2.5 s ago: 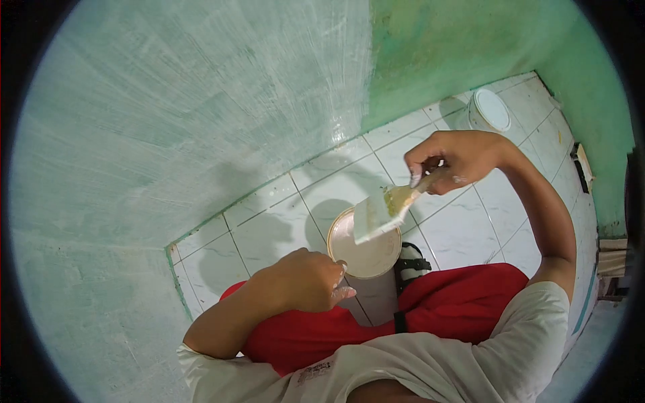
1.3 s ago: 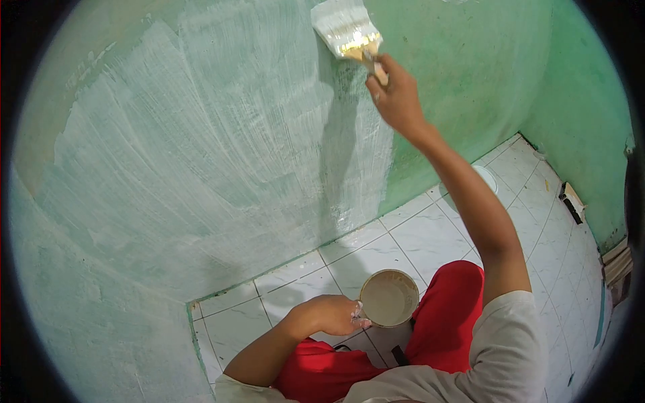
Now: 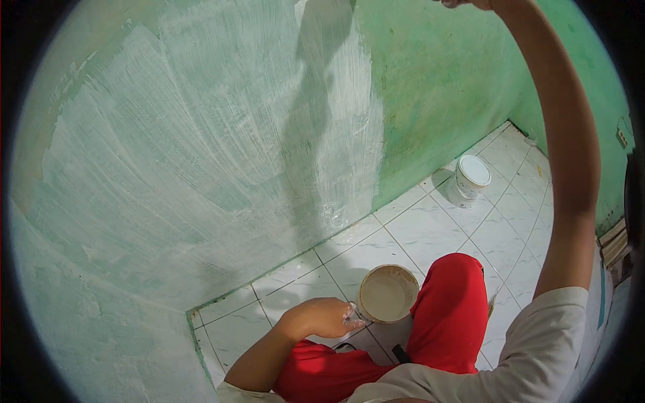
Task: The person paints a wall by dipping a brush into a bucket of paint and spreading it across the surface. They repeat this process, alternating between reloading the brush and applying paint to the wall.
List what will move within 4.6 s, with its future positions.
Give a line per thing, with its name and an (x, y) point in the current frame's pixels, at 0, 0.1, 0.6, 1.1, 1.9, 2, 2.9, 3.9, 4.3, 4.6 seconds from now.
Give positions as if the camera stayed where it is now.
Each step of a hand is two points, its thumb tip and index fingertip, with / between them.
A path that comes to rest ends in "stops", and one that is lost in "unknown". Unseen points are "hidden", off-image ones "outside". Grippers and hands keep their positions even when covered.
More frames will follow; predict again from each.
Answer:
wide paintbrush with wooden handle: hidden hidden (351, 119) (340, 169) (330, 109) (333, 152) (375, 118) (383, 73) (400, 139) (394, 82)

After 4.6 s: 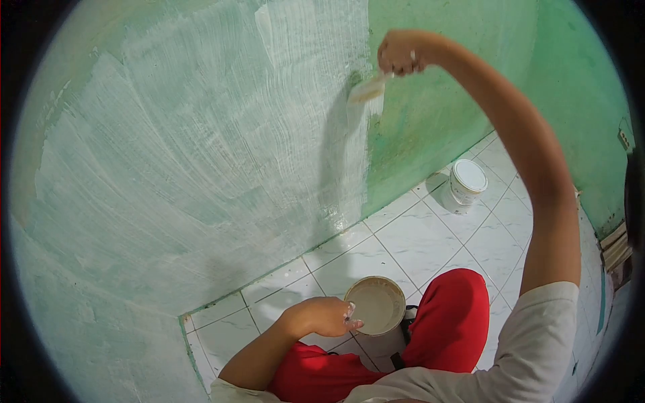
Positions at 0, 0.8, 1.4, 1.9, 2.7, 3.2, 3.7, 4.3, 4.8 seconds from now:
wide paintbrush with wooden handle: (371, 88) (371, 11) (396, 131) (384, 25) (374, 18) (356, 29) (340, 43) (317, 66) (313, 12)
right hand: (387, 71)/(389, 74) (391, 33)/(395, 27) (412, 140)/(413, 133) (402, 14)/(406, 19) (384, 42)/(390, 38) (380, 13)/(379, 16) outside (337, 91)/(342, 74) unknown

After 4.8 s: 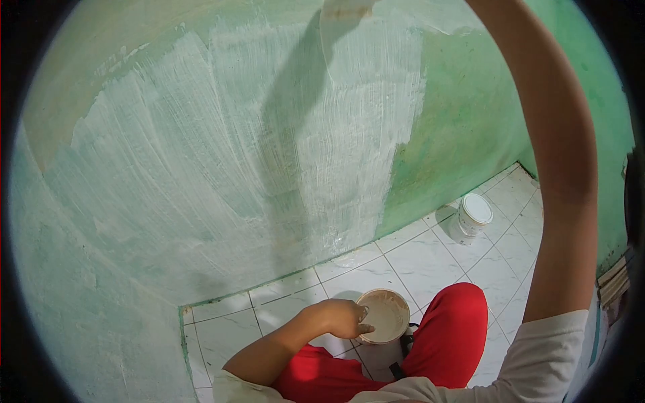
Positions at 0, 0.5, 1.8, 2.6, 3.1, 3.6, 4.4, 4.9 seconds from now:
wide paintbrush with wooden handle: (377, 52) (379, 11) hidden (429, 133) (432, 61) (435, 93) (437, 138) (438, 81)

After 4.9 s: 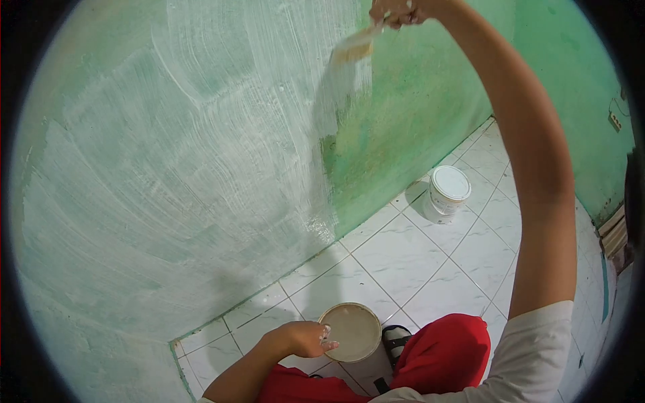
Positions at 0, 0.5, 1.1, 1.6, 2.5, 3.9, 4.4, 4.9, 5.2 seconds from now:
wide paintbrush with wooden handle: (358, 44) (363, 85) (367, 127) (367, 217) (340, 325) (361, 314) (369, 284) (360, 210) (354, 143)
open paint bucket with tan rim: (350, 332) (350, 332) (350, 332) (350, 332) (350, 332) (350, 323) (355, 303) stops
left hand: (338, 344)/(319, 343) (336, 343)/(318, 342) (338, 342)/(322, 339) (334, 346)/(321, 342) (307, 344)/(293, 342) (321, 331)/(317, 328) (328, 311)/(314, 307) (307, 312)/(294, 307) (305, 315)/(293, 309)
right hand: (380, 18)/(389, 24) outside (379, 151)/(383, 145) (382, 227)/(383, 219) (353, 329)/(351, 328) (378, 309)/(367, 304) (389, 279)/(384, 273) (390, 210)/(389, 201) (375, 166)/(378, 157)

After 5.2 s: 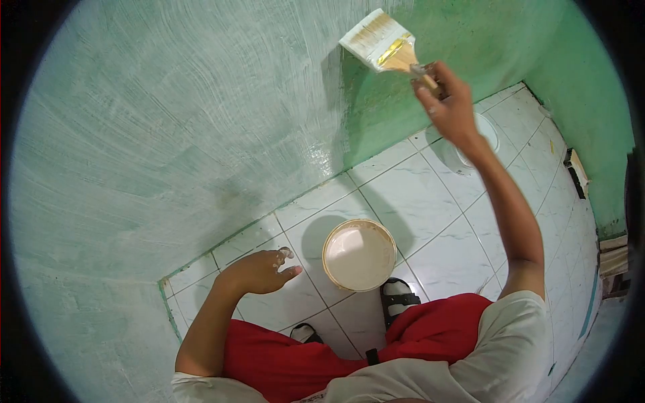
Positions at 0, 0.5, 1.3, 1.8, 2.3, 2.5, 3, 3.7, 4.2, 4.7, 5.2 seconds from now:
wide paintbrush with wooden handle: (391, 52) (379, 129) (384, 51) (368, 62) (372, 146) (371, 150) (386, 76) (366, 146) (360, 144) (385, 83) (374, 128)
right hand: (417, 87)/(422, 77) (389, 156)/(394, 152) (410, 63)/(412, 55) (379, 96)/(385, 92) (382, 171)/(384, 158) (379, 167)/(383, 157) (407, 89)/(406, 76) (374, 171)/(375, 156) (370, 152)/(371, 146) (402, 115)/(402, 105) (385, 155)/(384, 142)

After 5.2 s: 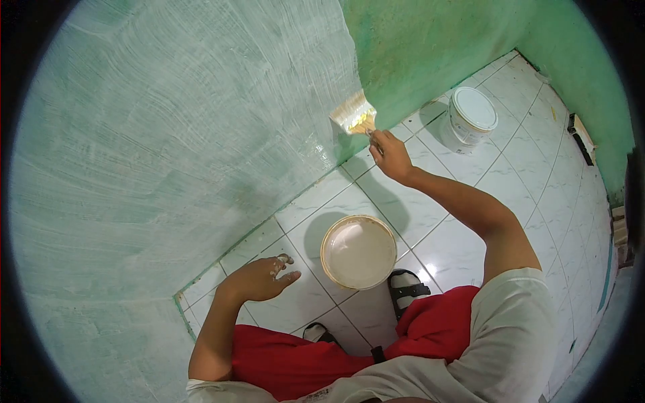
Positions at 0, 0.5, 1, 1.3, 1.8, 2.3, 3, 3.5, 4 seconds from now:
wide paintbrush with wooden handle: (358, 119) (360, 84) (365, 33) outside (383, 107) (373, 49) (384, 35) (390, 107) outside
right hand: (373, 145)/(370, 132) (376, 81)/(378, 75) outside (387, 24)/(394, 17) (400, 126)/(402, 117) (393, 36)/(393, 36) (394, 66)/(399, 58) (404, 117)/(406, 108) outside

